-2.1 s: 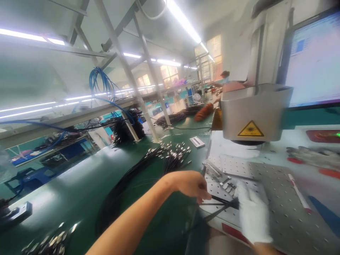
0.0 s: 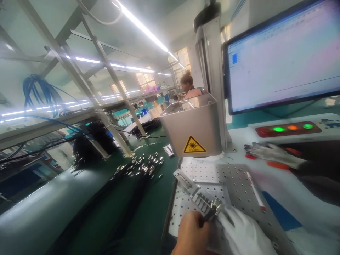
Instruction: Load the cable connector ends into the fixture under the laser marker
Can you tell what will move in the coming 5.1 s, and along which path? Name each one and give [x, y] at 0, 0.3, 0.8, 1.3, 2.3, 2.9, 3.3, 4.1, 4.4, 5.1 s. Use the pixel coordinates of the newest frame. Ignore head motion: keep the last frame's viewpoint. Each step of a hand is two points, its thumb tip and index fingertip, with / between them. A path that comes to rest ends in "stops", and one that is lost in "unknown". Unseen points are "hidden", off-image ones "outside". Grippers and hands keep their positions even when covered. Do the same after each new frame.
bunch of black cables with metal connectors: [209, 215] [209, 214] [208, 214] [209, 216] [202, 209] [204, 210] [201, 213] [202, 214] [201, 217] [197, 221]
left hand: [205, 226]/[203, 230] [207, 226]/[204, 229] [206, 223]/[203, 228] [207, 227]/[205, 232] [203, 219]/[199, 222] [205, 220]/[201, 223] [202, 215]/[198, 219] [197, 216]/[192, 220] [198, 218]/[193, 222] [194, 207]/[194, 211]
right hand: [229, 225]/[220, 215] [229, 223]/[219, 215] [223, 212]/[219, 211] [225, 211]/[222, 214] [223, 208]/[219, 203] [222, 212]/[214, 211] [219, 207]/[215, 201] [219, 207]/[214, 202] [225, 217]/[209, 210] [221, 216]/[207, 208]

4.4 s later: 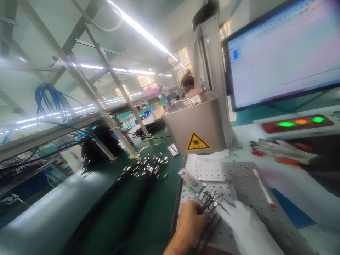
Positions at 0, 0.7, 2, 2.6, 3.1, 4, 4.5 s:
left hand: [205, 216]/[200, 219] [201, 205]/[200, 208] [204, 211]/[199, 215] [198, 203]/[199, 204] [198, 204]/[196, 208] [200, 207]/[196, 210] [202, 204]/[203, 212]
right hand: [233, 215]/[216, 208] [228, 213]/[214, 206] [229, 211]/[210, 203] [217, 198]/[215, 193] [217, 201]/[213, 197] [220, 205]/[206, 198] [212, 197]/[209, 192]

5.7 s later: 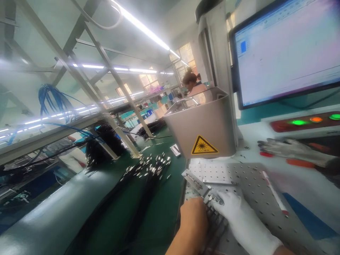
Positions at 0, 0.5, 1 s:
left hand: [200, 208]/[202, 211] [201, 209]/[204, 214] [205, 215]/[210, 213]
right hand: [218, 200]/[213, 194] [224, 203]/[210, 202] unknown

